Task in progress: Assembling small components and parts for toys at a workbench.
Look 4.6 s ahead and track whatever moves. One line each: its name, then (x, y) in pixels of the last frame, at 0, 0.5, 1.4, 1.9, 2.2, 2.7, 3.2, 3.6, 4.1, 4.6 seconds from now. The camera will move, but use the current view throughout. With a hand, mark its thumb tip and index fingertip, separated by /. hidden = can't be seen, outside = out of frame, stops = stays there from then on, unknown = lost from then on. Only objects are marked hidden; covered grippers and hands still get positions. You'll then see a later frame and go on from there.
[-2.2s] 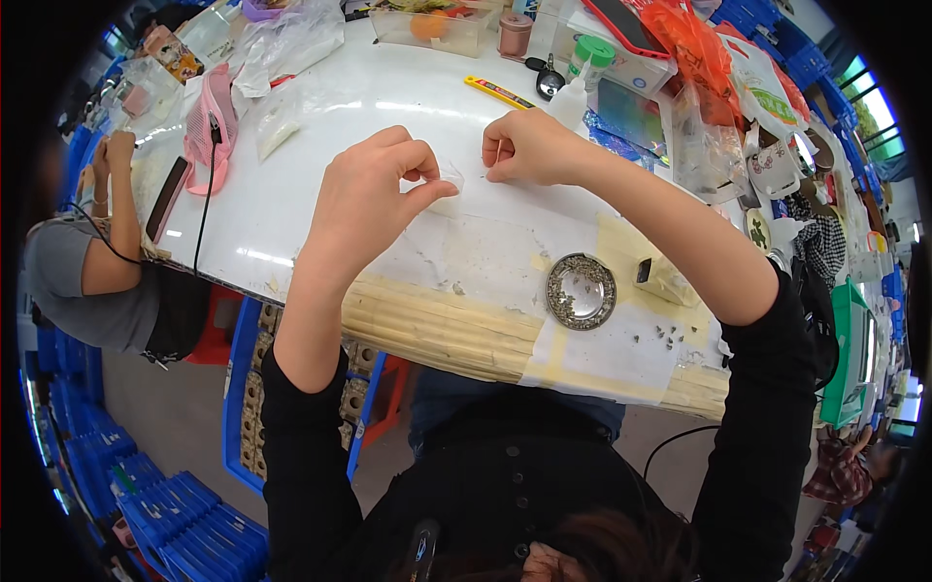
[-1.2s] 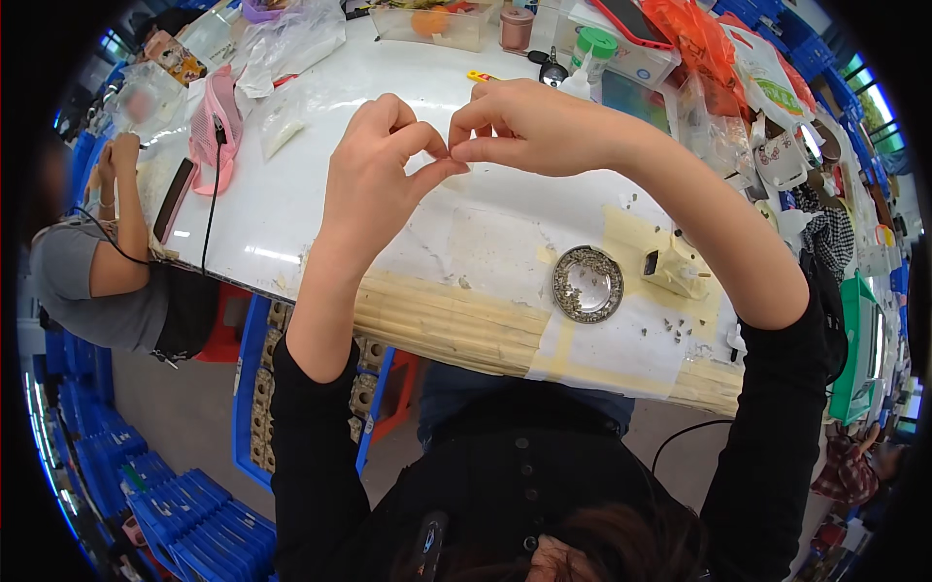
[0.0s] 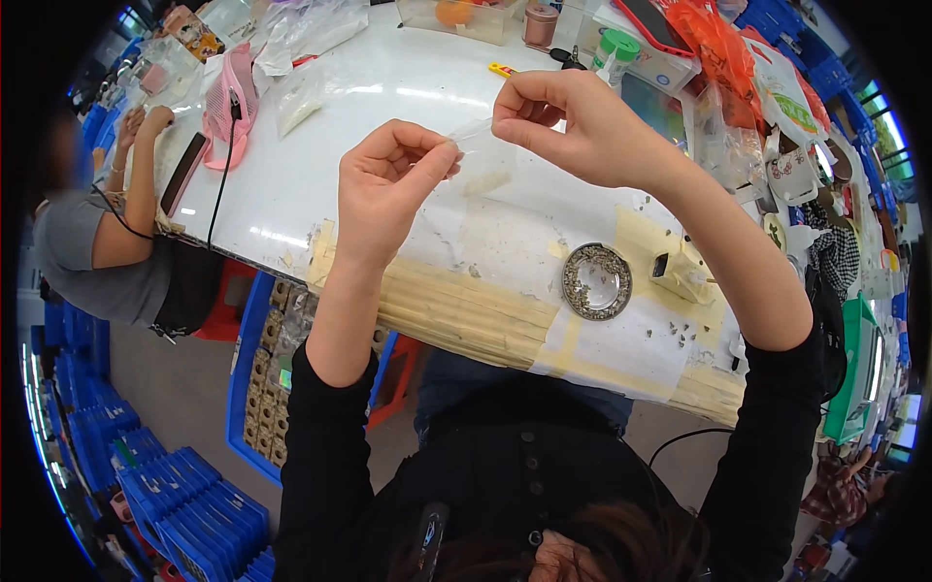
small clear plastic bag: (484, 160) (500, 161) (471, 218) (378, 102) (372, 106) (388, 91) (381, 92) stops
tiny metal toy component: hidden hidden hidden hidden hidden hidden hidden (603, 274) (647, 251) (679, 286)
left hand: (448, 149)/(448, 144) (460, 170)/(462, 165) (443, 195)/(446, 195) (348, 92)/(324, 85) (350, 98)/(332, 87) (382, 96)/(376, 78) (592, 280)/(598, 272) (594, 278)/(591, 271) (639, 250)/(648, 246) (666, 262)/(666, 265)
right hand: (501, 131)/(509, 130) (492, 169)/(505, 169) (608, 310)/(645, 297) outside outside (762, 513)/(724, 509) (814, 462)/(785, 461) (809, 458)/(779, 459) (727, 384)/(730, 379) (690, 312)/(705, 310)

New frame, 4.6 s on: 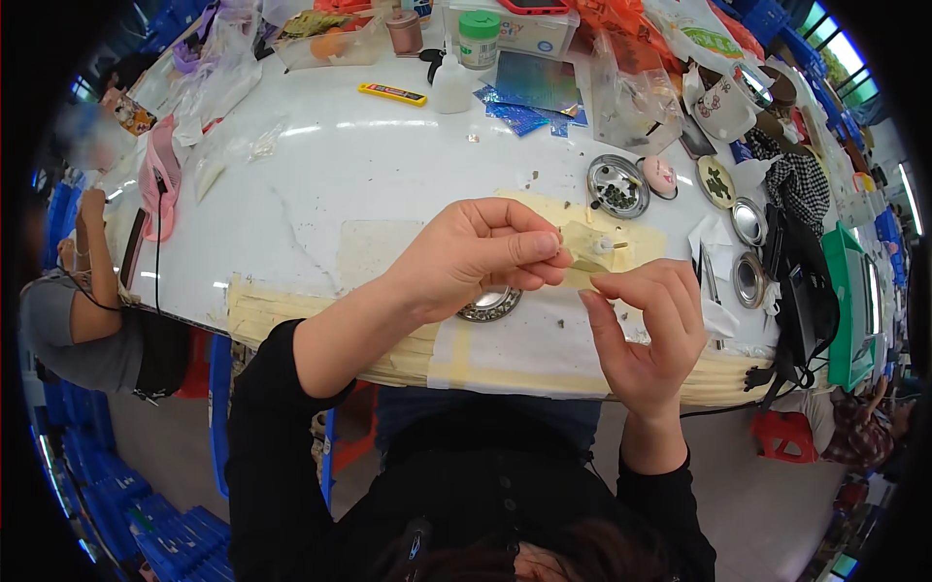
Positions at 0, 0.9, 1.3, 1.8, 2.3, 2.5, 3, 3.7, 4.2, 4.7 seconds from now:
tiny metal toy component: (569, 262) (563, 268) (566, 273) (563, 260) (560, 259) (560, 260) (559, 262) (567, 286) stops
left hand: (543, 237)/(549, 241) (546, 274)/(556, 222) (544, 278)/(557, 262) (539, 274)/(547, 257) (539, 268)/(548, 251) (537, 271)/(546, 251) (535, 268)/(550, 250) (541, 288)/(560, 270) stops
right hand: (592, 289)/(602, 283) (571, 274)/(578, 260) (573, 277)/(581, 266) (578, 279)/(585, 259) (569, 288)/(573, 255) (570, 290)/(573, 255) (577, 293)/(572, 256) (570, 290)/(575, 288) stops

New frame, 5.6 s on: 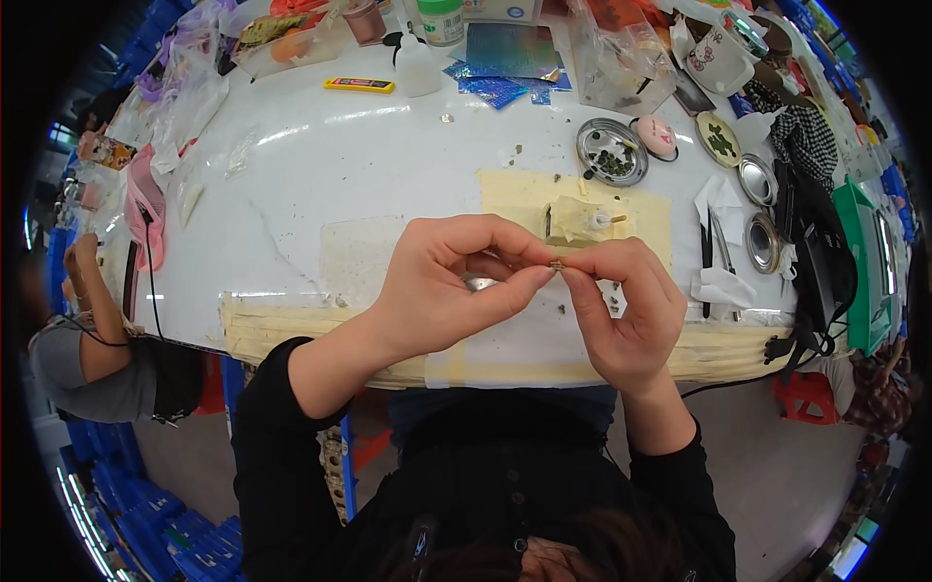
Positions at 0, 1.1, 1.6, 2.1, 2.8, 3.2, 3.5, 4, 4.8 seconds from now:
glue applicator needle with wooden handle: (617, 218) (617, 218) (617, 218) (617, 218) (646, 224) (614, 263) (612, 262) (612, 261) (619, 216)
right hand: (564, 270)/(576, 261) (568, 272)/(576, 265) (570, 269)/(572, 261) (570, 271)/(577, 261) (645, 229)/(656, 225) (625, 259)/(620, 249) (622, 258)/(618, 248) (624, 256)/(623, 247) (603, 259)/(611, 231)

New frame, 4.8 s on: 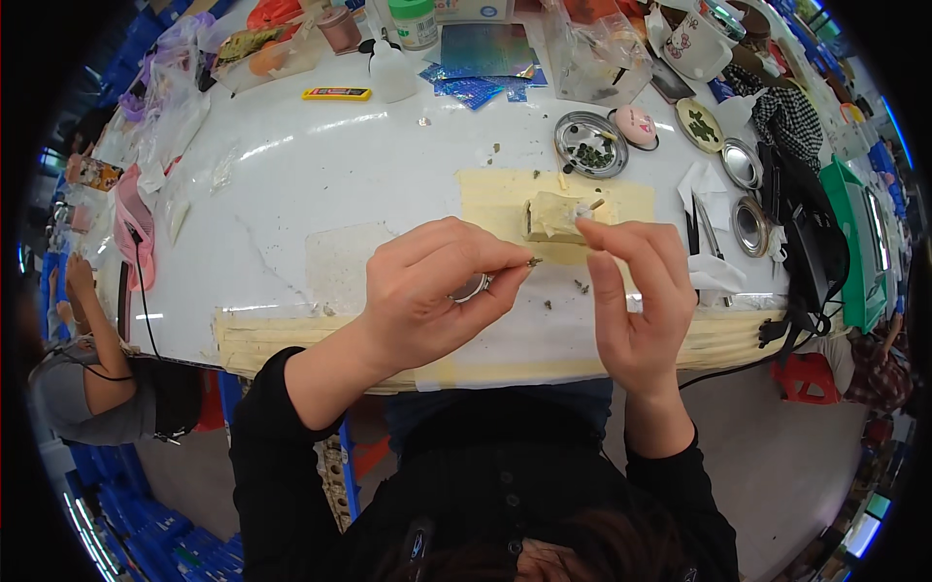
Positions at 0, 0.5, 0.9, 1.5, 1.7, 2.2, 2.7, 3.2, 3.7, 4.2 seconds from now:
tiny metal toy component: (534, 262) (540, 274) (542, 275) (545, 283) (547, 284) (541, 266) (546, 278) stops
left hand: (512, 265)/(520, 255) (510, 277)/(525, 263) (510, 279)/(525, 266) (513, 286)/(532, 272) (515, 289)/(534, 276) (507, 276)/(527, 263) (515, 285)/(533, 271) stops
right hand: (586, 253)/(592, 225) (543, 285)/(548, 269) (550, 281)/(555, 274) (555, 281)/(549, 279) (560, 276)/(548, 281) (550, 274)/(556, 264) (554, 279)/(550, 274) (546, 287)/(551, 269) (561, 271)/(539, 271) (552, 273)/(548, 274)

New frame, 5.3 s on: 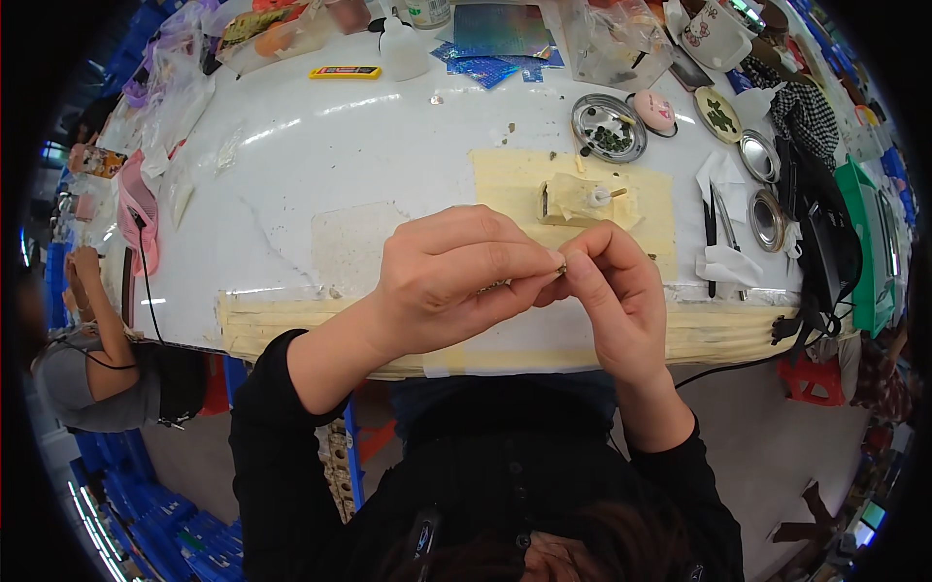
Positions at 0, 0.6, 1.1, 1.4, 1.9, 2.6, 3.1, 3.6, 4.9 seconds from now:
tiny metal toy component: (562, 268) (560, 255) (564, 263) (562, 262) (556, 251) (556, 250) (562, 255) (553, 242) (558, 261)
left hand: (527, 271)/(547, 257) (521, 261)/(545, 249) (527, 267)/(546, 253) (527, 267)/(546, 253) (524, 258)/(539, 246) (536, 255)/(541, 247) (535, 266)/(546, 245) (527, 250)/(534, 236) (525, 268)/(541, 256)
right hand: (568, 261)/(562, 265) (558, 269)/(569, 255) (577, 256)/(562, 257) (575, 255)/(562, 258) (564, 258)/(566, 250) (565, 259)/(576, 240) (566, 255)/(571, 249) (562, 271)/(562, 236) (567, 261)/(555, 259)

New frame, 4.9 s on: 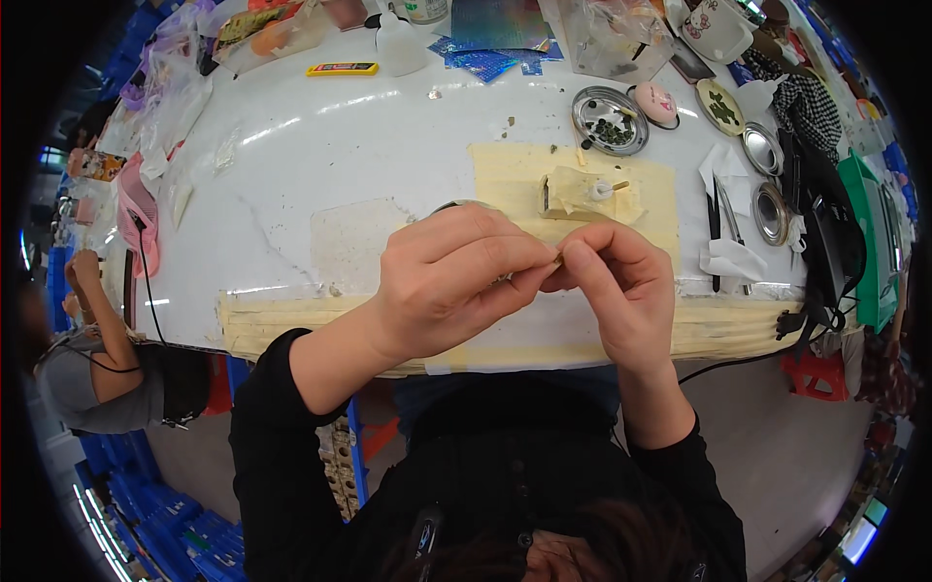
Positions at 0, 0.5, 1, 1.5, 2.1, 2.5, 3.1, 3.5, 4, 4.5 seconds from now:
tiny metal toy component: (559, 256) (549, 237) (548, 240) (561, 259) (558, 261) (556, 256) (553, 254) (557, 263) (554, 254) (556, 255)
left hand: (526, 263)/(541, 251) (525, 246)/(532, 233) (525, 246)/(533, 235) (528, 259)/(538, 249) (527, 264)/(540, 253) (530, 254)/(544, 242) (527, 256)/(543, 243) (529, 267)/(546, 255) (524, 257)/(543, 243) (528, 256)/(544, 243)
right hand: (568, 255)/(557, 253) (556, 257)/(563, 230) (557, 256)/(563, 237) (572, 254)/(561, 252) (572, 249)/(548, 256) (564, 255)/(571, 254) (562, 259)/(563, 251) stops

